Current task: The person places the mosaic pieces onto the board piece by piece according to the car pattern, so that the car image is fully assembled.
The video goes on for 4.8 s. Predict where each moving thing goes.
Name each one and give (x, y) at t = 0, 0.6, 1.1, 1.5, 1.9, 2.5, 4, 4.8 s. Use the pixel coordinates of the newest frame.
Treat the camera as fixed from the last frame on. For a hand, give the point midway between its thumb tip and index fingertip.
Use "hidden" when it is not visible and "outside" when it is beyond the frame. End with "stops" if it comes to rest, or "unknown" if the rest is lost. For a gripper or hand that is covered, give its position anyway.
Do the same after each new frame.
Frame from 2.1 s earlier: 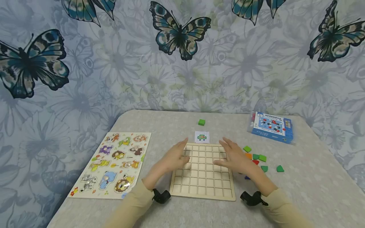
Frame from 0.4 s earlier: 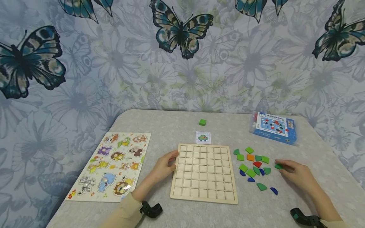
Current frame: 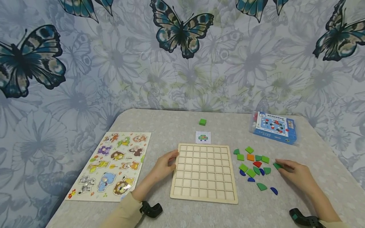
dark green quarter-circle tile: (277, 165) (266, 155) (226, 152) (213, 157) (211, 161) stops
right hand: (271, 165) (261, 155) (221, 151) (207, 157) (205, 160) (204, 161) (263, 155) (259, 153)

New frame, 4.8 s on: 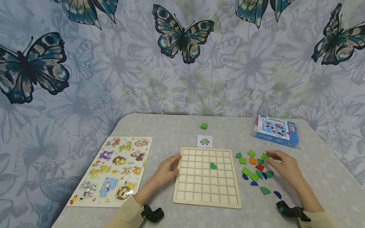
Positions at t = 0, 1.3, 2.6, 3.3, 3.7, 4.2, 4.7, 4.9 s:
light green square tile: (265, 156) (205, 161) (206, 165) stops
dark green quarter-circle tile: (239, 155) (239, 155) (239, 155) (238, 155) (238, 155) (237, 155) (227, 150) (217, 153)
right hand: (260, 156) (200, 161) (224, 146) (233, 153) (233, 153) (233, 154) (223, 149) (213, 152)

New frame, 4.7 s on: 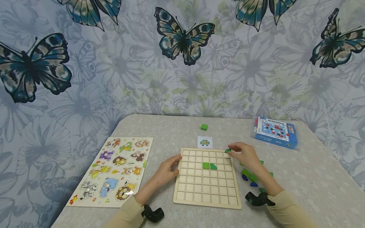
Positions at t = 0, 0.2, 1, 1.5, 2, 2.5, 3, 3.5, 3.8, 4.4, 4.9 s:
dark green quarter-circle tile: (228, 151) (217, 153) (199, 164) stops
right hand: (223, 150) (213, 152) (194, 163) (193, 165) (194, 161) (231, 149) (254, 159) stops

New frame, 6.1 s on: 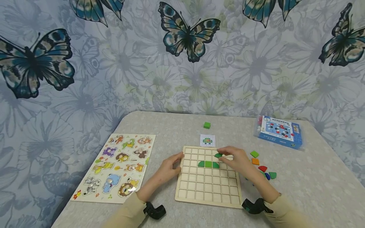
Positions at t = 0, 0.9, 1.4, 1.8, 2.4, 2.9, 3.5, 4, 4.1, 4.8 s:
dark green quarter-circle tile: (218, 155) (193, 167) (193, 170) stops
right hand: (213, 155) (188, 167) (187, 170) (187, 170) (187, 170) (187, 171) (187, 170) (190, 164) (196, 160) (247, 143)

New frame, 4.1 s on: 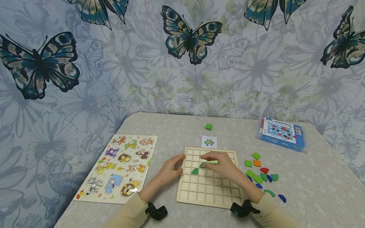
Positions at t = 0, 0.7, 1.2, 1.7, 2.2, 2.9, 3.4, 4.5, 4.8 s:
light green square tile: (256, 156) (256, 156) (256, 155) (256, 155) (241, 150) (205, 165) (202, 171) stops
right hand: (197, 161) (249, 145) (251, 153) (250, 154) (236, 149) (199, 165) (196, 171) (202, 167) (231, 158)

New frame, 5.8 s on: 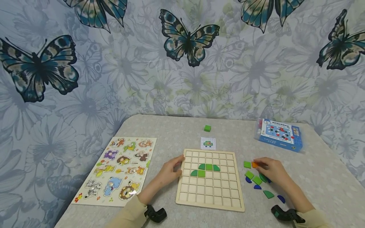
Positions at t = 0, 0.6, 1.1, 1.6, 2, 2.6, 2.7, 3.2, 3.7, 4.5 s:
orange square tile: (255, 165) (244, 160) (216, 166) (210, 171) (209, 173) stops
right hand: (250, 164) (239, 160) (211, 167) (204, 171) (204, 173) (203, 174) (204, 173) (234, 161) (259, 162) (257, 169)

